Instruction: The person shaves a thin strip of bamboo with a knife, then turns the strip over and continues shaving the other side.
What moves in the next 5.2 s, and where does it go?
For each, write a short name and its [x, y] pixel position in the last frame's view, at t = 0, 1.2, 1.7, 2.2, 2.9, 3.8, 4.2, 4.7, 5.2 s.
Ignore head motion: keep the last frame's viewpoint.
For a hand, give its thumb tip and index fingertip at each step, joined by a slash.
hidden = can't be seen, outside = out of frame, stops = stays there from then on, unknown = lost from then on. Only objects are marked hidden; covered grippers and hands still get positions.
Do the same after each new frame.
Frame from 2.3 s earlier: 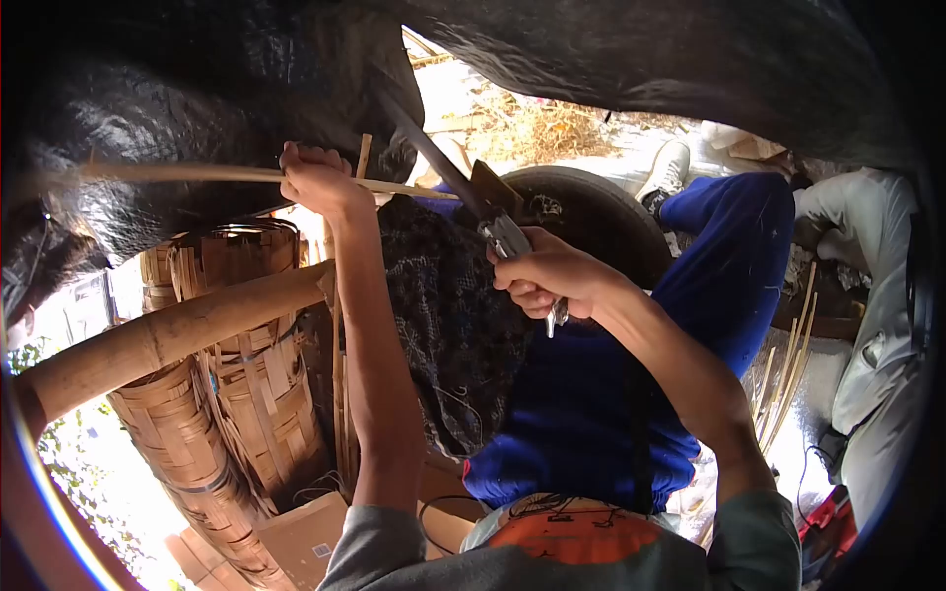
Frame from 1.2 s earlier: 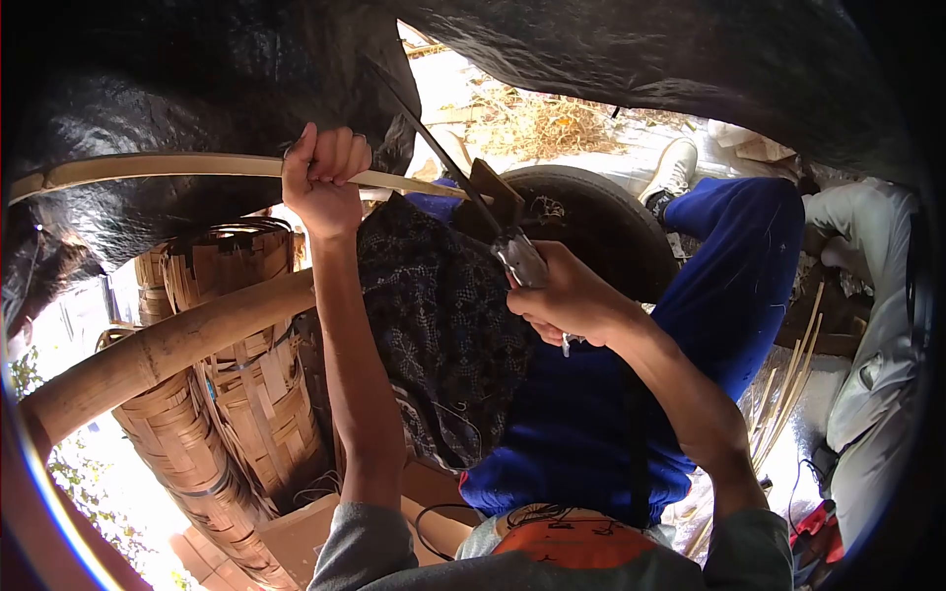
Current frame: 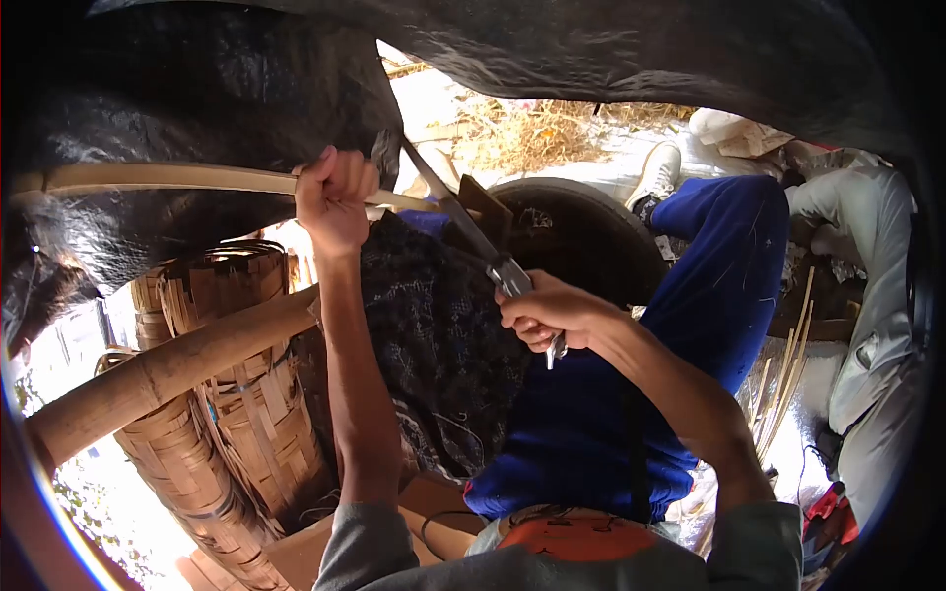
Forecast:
long bamboo strip: [278, 182] [273, 166] [277, 159] [267, 153] [258, 137] [253, 149] [249, 158] [249, 142] [241, 137]
long knife with metal handle: [476, 236] [487, 171] [493, 184] [490, 180] [460, 173] [445, 151] [445, 150] [460, 166] [479, 166]
left hand: [324, 152]/[324, 198] [303, 135]/[325, 175] [256, 185]/[331, 176] [254, 176]/[328, 174] [264, 169]/[333, 159] [254, 174]/[321, 163] [250, 183]/[314, 169] [253, 167]/[317, 158] [252, 165]/[314, 151]
right hand: [505, 320]/[512, 303] [529, 277]/[525, 252] [532, 286]/[528, 261] [533, 283]/[530, 262] [498, 296]/[504, 279] [485, 270]/[492, 251] [489, 266]/[498, 247] [499, 279]/[507, 268] [524, 234]/[533, 214]

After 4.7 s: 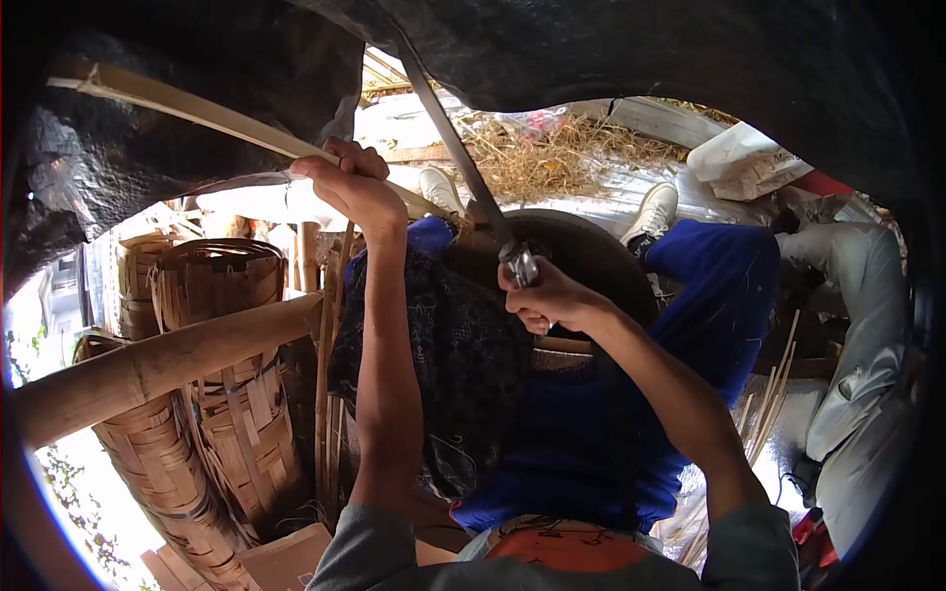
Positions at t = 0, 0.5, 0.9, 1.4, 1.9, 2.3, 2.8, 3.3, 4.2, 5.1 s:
long bamboo strip: [281, 142] [271, 135] [291, 135] [284, 170] [289, 179] [273, 174] [277, 181] [288, 171] [299, 170] [300, 165]
long knife with metal handle: [482, 195] [496, 196] [495, 213] [475, 206] [469, 196] [498, 248] [473, 226] [471, 188] [488, 187] [465, 191]
left hand: [284, 170]/[348, 169] [280, 166]/[344, 161] [292, 158]/[352, 167] [287, 202]/[352, 197] [291, 206]/[357, 199] [269, 198]/[333, 194] [268, 202]/[335, 194] [270, 196]/[341, 191] [295, 189]/[354, 191] [282, 185]/[345, 187]
right hand: [509, 308]/[518, 298] [533, 265]/[543, 247] [516, 290]/[529, 283] [520, 289]/[514, 269] [518, 292]/[513, 262] [522, 309]/[522, 303] [507, 297]/[512, 290] [509, 279]/[515, 269] [547, 272]/[543, 264] [520, 274]/[521, 270]

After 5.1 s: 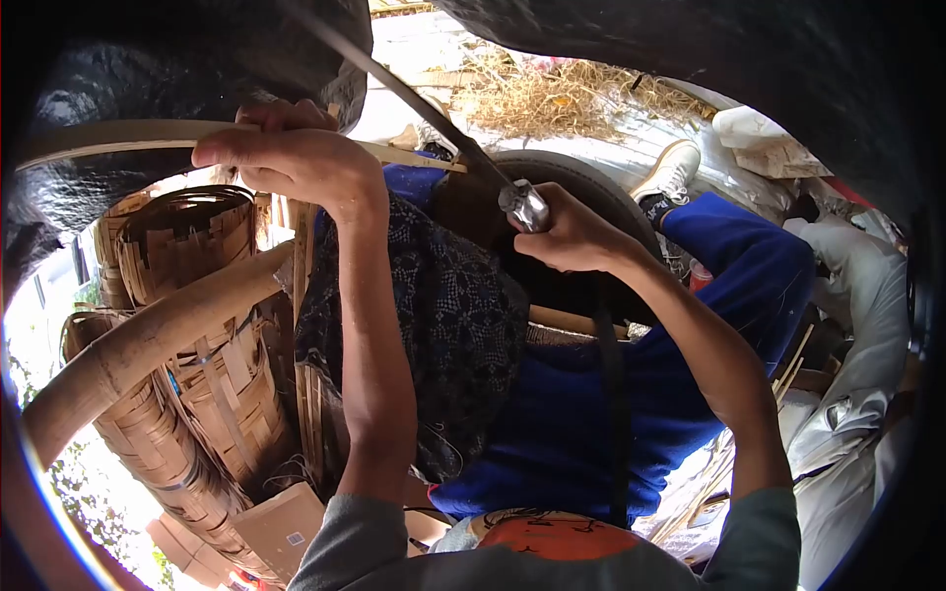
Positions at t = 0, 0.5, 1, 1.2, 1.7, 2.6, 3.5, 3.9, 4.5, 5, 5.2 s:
long bamboo strip: [214, 131] [202, 132] [197, 123] [196, 129] [188, 179] [194, 152] [238, 120] [239, 118] [229, 135] [230, 142] [242, 128]
long knife with metal handle: [455, 136] [471, 123] [494, 208] [471, 169] [454, 157] [456, 158] [477, 154] [450, 137] [480, 170] [483, 130] [479, 137]
left hand: [189, 168]/[282, 148] [185, 170]/[282, 142] [188, 161]/[281, 139] [184, 160]/[276, 142] [182, 203]/[258, 177] [171, 176]/[259, 151] [227, 87]/[269, 116] [239, 83]/[275, 119] [236, 95]/[269, 132] [204, 131]/[271, 140] [210, 120]/[290, 132]
right hand: [519, 246]/[521, 239] [515, 234]/[527, 229] [527, 273]/[526, 267] [529, 251]/[532, 241] [520, 258]/[520, 247] [522, 245]/[522, 236] [532, 243]/[543, 237] [507, 237]/[513, 236] [525, 258]/[525, 253] [526, 222]/[533, 217] [532, 230]/[541, 226]

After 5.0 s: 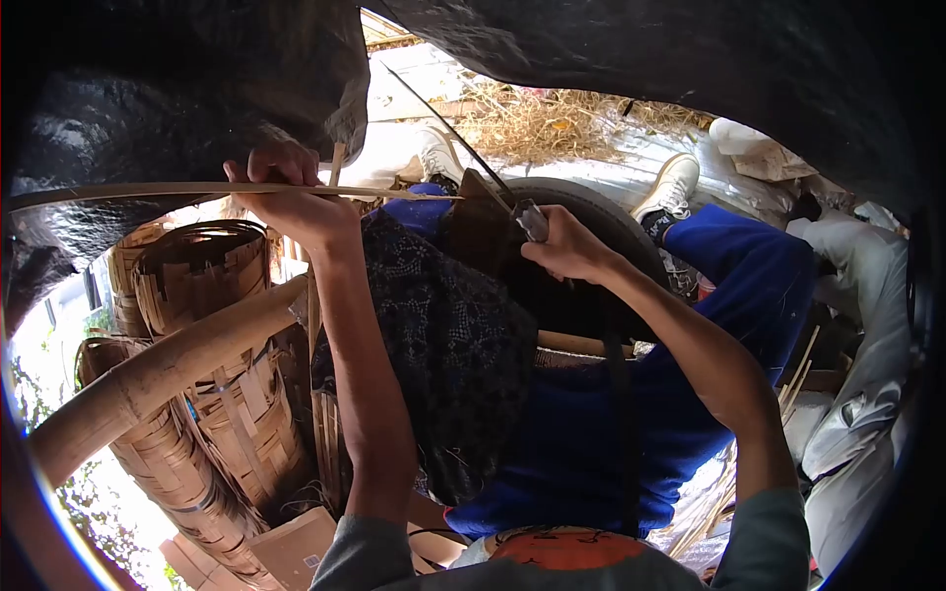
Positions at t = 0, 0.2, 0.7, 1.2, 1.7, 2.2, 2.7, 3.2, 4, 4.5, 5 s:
long bamboo strip: [244, 188] [254, 175] [253, 187] [255, 189] [247, 182] [250, 182] [260, 157] [249, 151] [243, 168] [233, 181] [242, 185]
long knife with metal handle: [482, 164] [478, 171] [458, 178] [439, 176] [455, 176] [454, 180] [455, 188] [461, 222] [457, 185] [468, 232] [470, 211]
left hand: [219, 177]/[282, 186] [224, 167]/[299, 178] [246, 146]/[293, 191] [247, 162]/[288, 192] [239, 161]/[282, 185] [244, 161]/[284, 187] [262, 138]/[301, 170] [261, 139]/[303, 168] [248, 160]/[281, 174] [235, 184]/[273, 163] [247, 176]/[274, 167]
right hand: [528, 250]/[534, 245] [534, 258]/[543, 253] [521, 279]/[527, 273] [494, 269]/[505, 265] [504, 283]/[514, 282] [491, 299]/[502, 289] [488, 310]/[495, 294] [495, 320]/[506, 311] [492, 301]/[501, 288] [510, 308]/[515, 303] [525, 294]/[532, 289]

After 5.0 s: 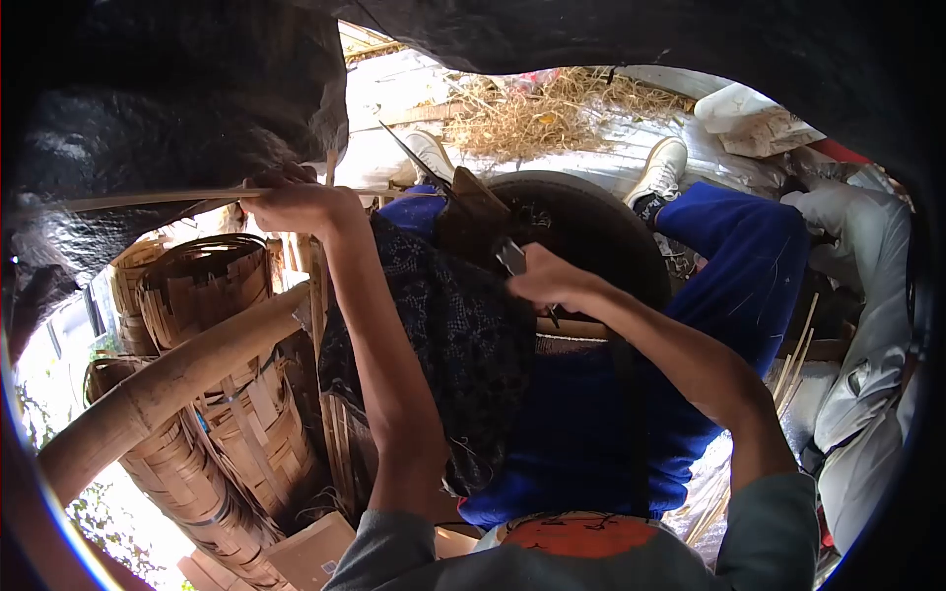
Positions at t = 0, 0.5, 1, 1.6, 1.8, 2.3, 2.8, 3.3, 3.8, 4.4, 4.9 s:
long bamboo strip: [241, 192] [244, 186] [252, 185] [255, 188] [250, 192] [252, 190] [263, 183] [251, 203] [252, 202] [263, 191] [275, 195]
long knife with metal handle: [461, 205] [467, 189] [457, 176] [451, 190] [477, 209] [468, 205] [466, 200] [506, 224] [472, 178] stops
left hand: [245, 184]/[271, 173] [248, 175]/[276, 185] [244, 173]/[278, 186] [241, 178]/[274, 191] [239, 179]/[273, 192] [243, 175]/[280, 190] [249, 166]/[286, 188] [240, 180]/[275, 207] [234, 173]/[272, 207] [245, 176]/[293, 207] [254, 176]/[303, 210]
right hand: [521, 282]/[527, 276] [513, 259]/[521, 252] [515, 254]/[523, 248] [503, 266]/[507, 261] [521, 272]/[525, 267] [517, 270]/[523, 266] [515, 260]/[519, 254] [528, 262]/[530, 255] [524, 252]/[528, 244] [523, 256]/[531, 249] [528, 256]/[538, 252]

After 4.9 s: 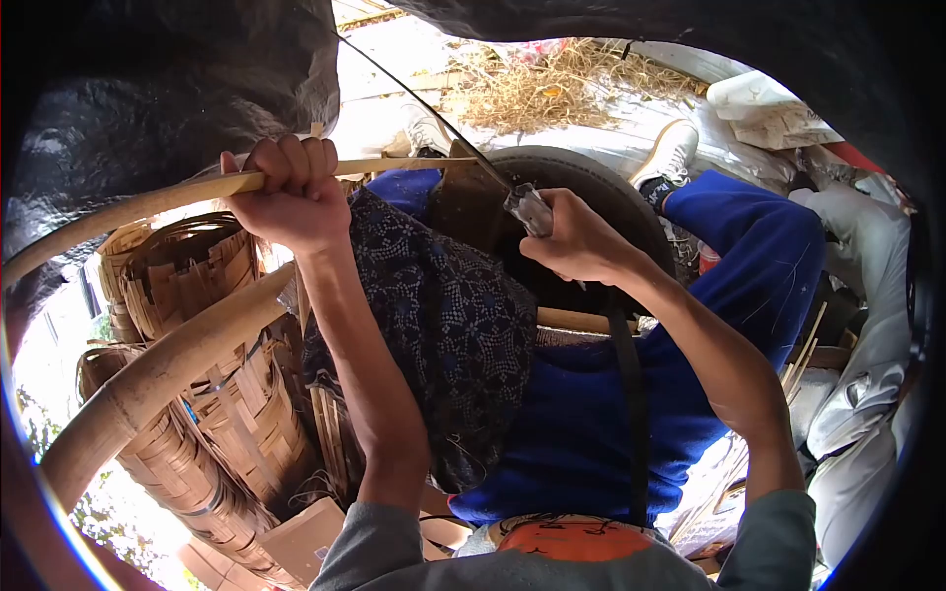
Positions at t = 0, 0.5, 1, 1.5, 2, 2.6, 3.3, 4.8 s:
long bamboo strip: [242, 182] [248, 172] [260, 159] [264, 142] [255, 152] [254, 150] [246, 156] [328, 45]
long knife with metal handle: [470, 148] [488, 178] [479, 168] [469, 128] [463, 160] [488, 178] [467, 148] [471, 156]
left hand: [218, 161]/[275, 197] [214, 156]/[282, 179] [229, 139]/[297, 170] [231, 128]/[302, 162] [226, 137]/[290, 170] [221, 132]/[287, 161] [212, 145]/[280, 168] [314, 71]/[351, 63]
right hand: [531, 245]/[543, 240] [525, 262]/[536, 257] [528, 258]/[538, 248] [514, 258]/[528, 240] [510, 268]/[520, 257] [527, 257]/[535, 253] [517, 243]/[517, 231] [516, 236]/[524, 228]

